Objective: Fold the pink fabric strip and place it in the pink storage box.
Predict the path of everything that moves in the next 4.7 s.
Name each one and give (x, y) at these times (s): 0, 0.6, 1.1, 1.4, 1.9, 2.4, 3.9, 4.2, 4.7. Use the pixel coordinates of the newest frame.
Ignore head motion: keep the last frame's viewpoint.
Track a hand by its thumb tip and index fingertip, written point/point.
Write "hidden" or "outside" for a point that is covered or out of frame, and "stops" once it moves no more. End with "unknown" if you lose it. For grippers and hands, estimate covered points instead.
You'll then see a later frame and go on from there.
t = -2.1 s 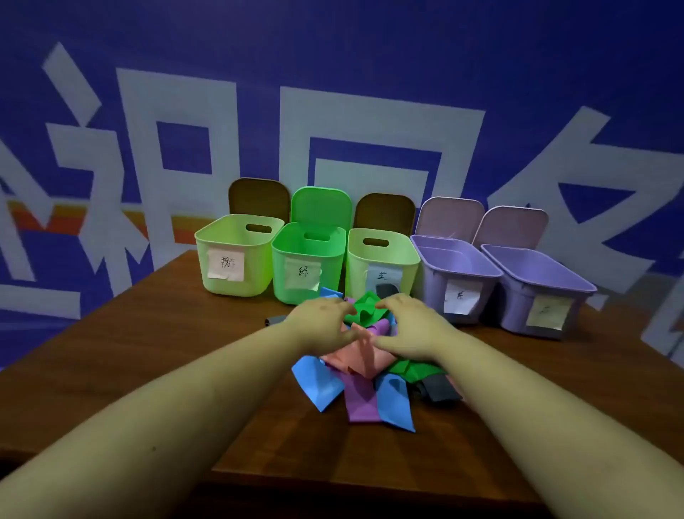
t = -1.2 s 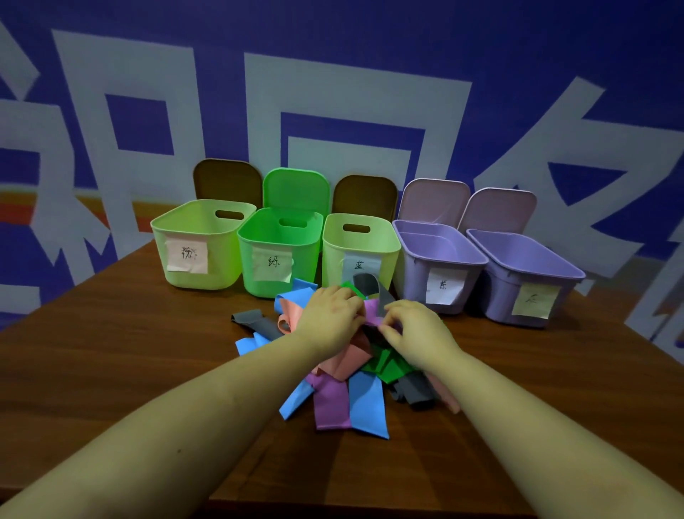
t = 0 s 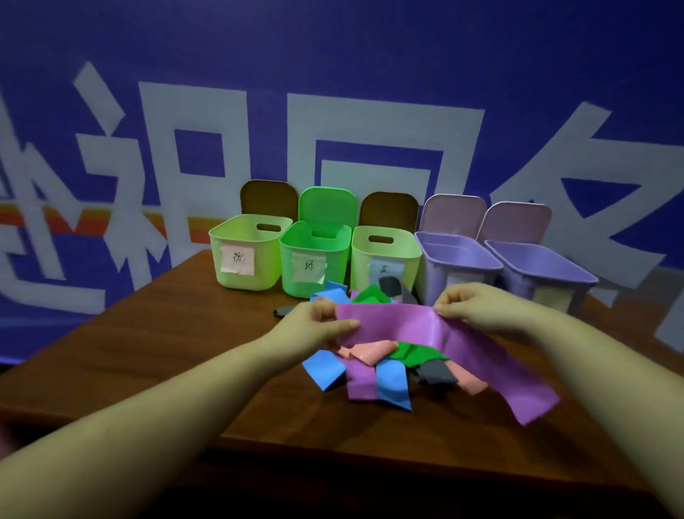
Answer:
purple fabric strip: (444, 334) (368, 398) (348, 380) (345, 375) (324, 384) (337, 391) (515, 367) (514, 381) (513, 385)
left hand: (357, 324)/(359, 326) (337, 326)/(344, 334) (296, 318)/(306, 322) (281, 306)/(291, 306) (233, 330)/(238, 333) (234, 373)/(232, 374) (481, 281)/(480, 281) (490, 317)/(489, 301) (507, 374)/(486, 342)
right hand: (434, 310)/(439, 319) (326, 355)/(339, 354) (344, 391)/(358, 388) (355, 394)/(374, 387) (407, 410)/(415, 408) (435, 394)/(432, 399) (537, 449)/(554, 443) (526, 438)/(520, 382) (514, 434)/(507, 395)

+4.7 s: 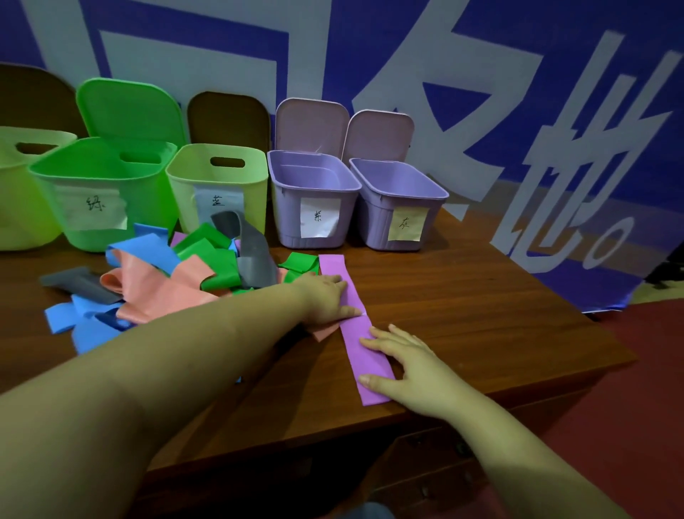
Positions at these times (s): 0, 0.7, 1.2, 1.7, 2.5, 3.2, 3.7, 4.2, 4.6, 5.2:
purple fabric strip: (356, 326) (319, 317) stops
pink fabric strip: (155, 285) (155, 285) (188, 273) (167, 242) (182, 172) (88, 200) outside (3, 268) outside outside
left hand: (360, 309)/(344, 275) (190, 281)/(183, 249) (186, 276)/(184, 267) (179, 240)/(165, 249) (154, 168)/(158, 181) (159, 85)/(160, 89) (113, 161)/(100, 195) (12, 295)/outside outside outside
right hand: (359, 376)/(357, 333) (216, 308)/(230, 274) (188, 264)/(207, 263) (175, 209)/(179, 209) (219, 17)/(227, 29) outside (98, 45)/(111, 59) (151, 139)/(151, 140) (147, 207)/(143, 211) (44, 255)/(45, 250)

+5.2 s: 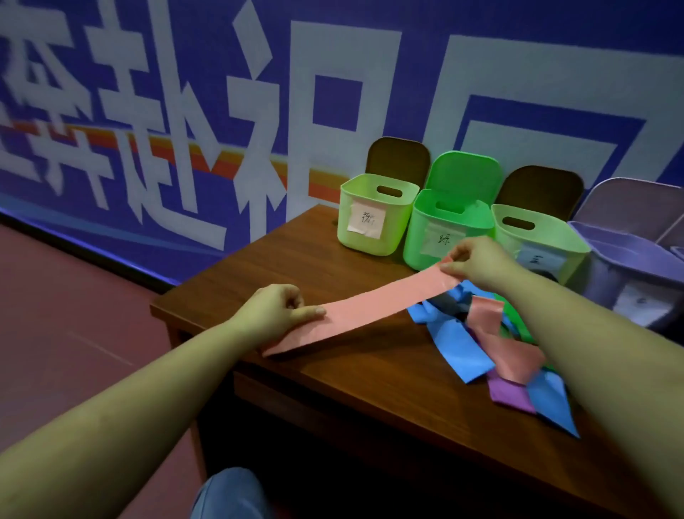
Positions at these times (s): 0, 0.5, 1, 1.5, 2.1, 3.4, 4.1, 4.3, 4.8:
pink fabric strip: (363, 308) (322, 291) (320, 298) (311, 319) (306, 304) stops
pink fabric strip: (504, 348) (504, 348) (504, 348) (504, 348) (504, 348) (564, 281) (485, 399) (488, 399) (510, 408)
left hand: (328, 307)/(302, 316) (305, 290)/(283, 304) (315, 291)/(313, 276) (339, 290)/(340, 272) (435, 292)/(436, 273) (533, 287)/(516, 287) (432, 371)/(418, 367) (419, 367)/(406, 364) (413, 365)/(408, 359)
right hand: (441, 270)/(447, 267) (371, 233)/(370, 234) (357, 240)/(357, 241) (349, 262)/(353, 259) (457, 287)/(458, 272) (627, 258)/(630, 258) (548, 423)/(557, 413) (572, 446)/(594, 435) (615, 464)/(632, 471)

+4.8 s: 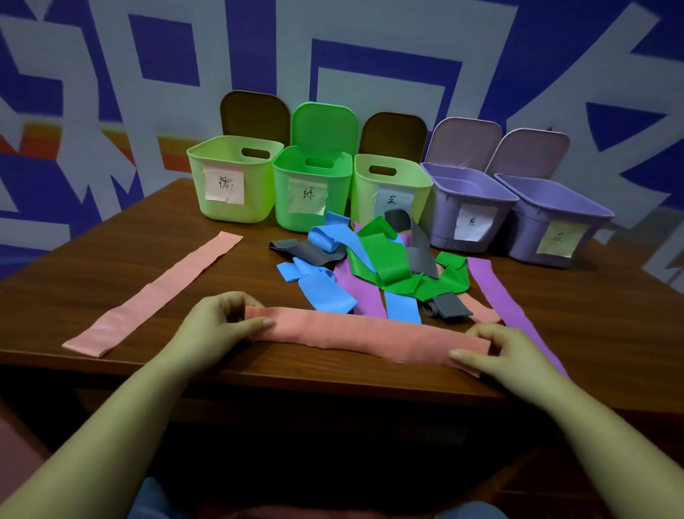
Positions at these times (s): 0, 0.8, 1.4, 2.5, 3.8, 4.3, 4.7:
pink fabric strip: (363, 335) (286, 272) (167, 269) (187, 254) (172, 281) stops
blue fabric strip: (322, 290) (322, 290) (322, 290) (322, 290) (322, 290) (333, 302) (327, 271)
left hand: (274, 322)/(269, 318) (190, 286)/(184, 286) (90, 309)/(72, 313) (201, 253)/(213, 235) (296, 252)/(303, 238) (336, 283)/(336, 275) (327, 253)/(324, 254)
right hand: (448, 355)/(459, 356) (388, 255)/(390, 252) (259, 216)/(271, 218) (230, 217)/(234, 212) (342, 266)/(344, 253) (346, 299)/(354, 287) (335, 260)/(345, 260)

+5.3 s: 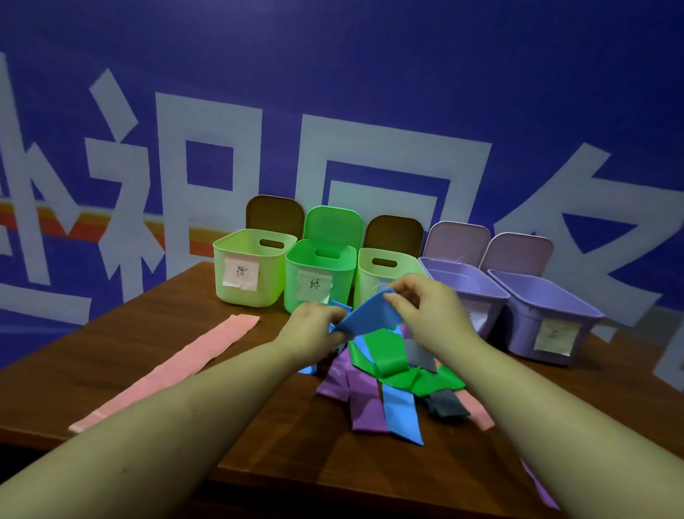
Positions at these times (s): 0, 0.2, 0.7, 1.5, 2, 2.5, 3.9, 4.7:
blue fabric strip: (366, 316) (374, 313) (379, 342) (353, 418) (353, 419) (362, 406) (363, 460) (361, 458)
left hand: (352, 330)/(344, 325) (337, 342)/(333, 339) (313, 352)/(292, 356) (284, 417)/(271, 411) (278, 402)/(266, 398) (281, 377)/(272, 387) (274, 420)/(265, 382) (367, 416)/(363, 406)
right hand: (385, 291)/(383, 293) (416, 268)/(416, 270) (473, 321)/(472, 322) (452, 422)/(456, 423) (447, 424)/(455, 420) (460, 411)/(466, 412) (459, 465)/(466, 428) (372, 410)/(373, 413)

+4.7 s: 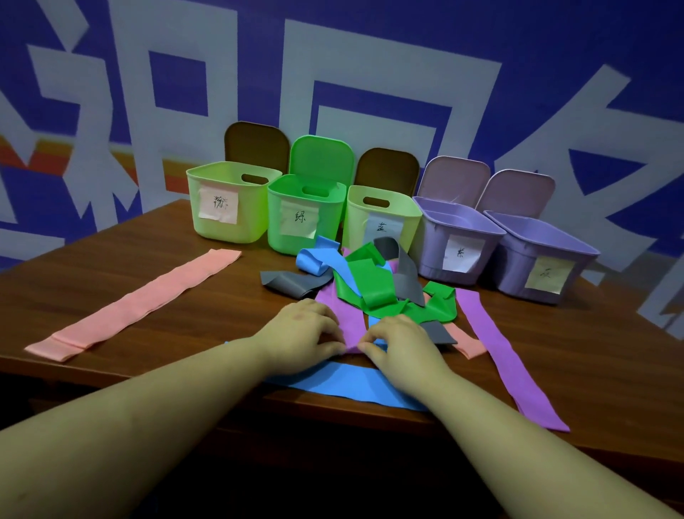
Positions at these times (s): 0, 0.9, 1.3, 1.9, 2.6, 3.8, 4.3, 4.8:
purple fabric strip: (351, 324) (367, 237) (383, 192) (408, 167) (349, 359) (361, 331) (494, 320) (530, 313)
left hand: (351, 342)/(348, 334) (368, 248)/(364, 244) (360, 236)/(364, 229) (367, 194)/(357, 209) (298, 344)/(264, 332) (248, 287)/(243, 291) (392, 245)/(385, 238) (466, 226)/(461, 219)
right hand: (357, 338)/(358, 341) (376, 214)/(377, 221) (401, 147)/(398, 152) (496, 101)/(487, 109) (435, 383)/(443, 384) (476, 364)/(478, 372) (572, 400)/(582, 405) (563, 401)/(567, 406)

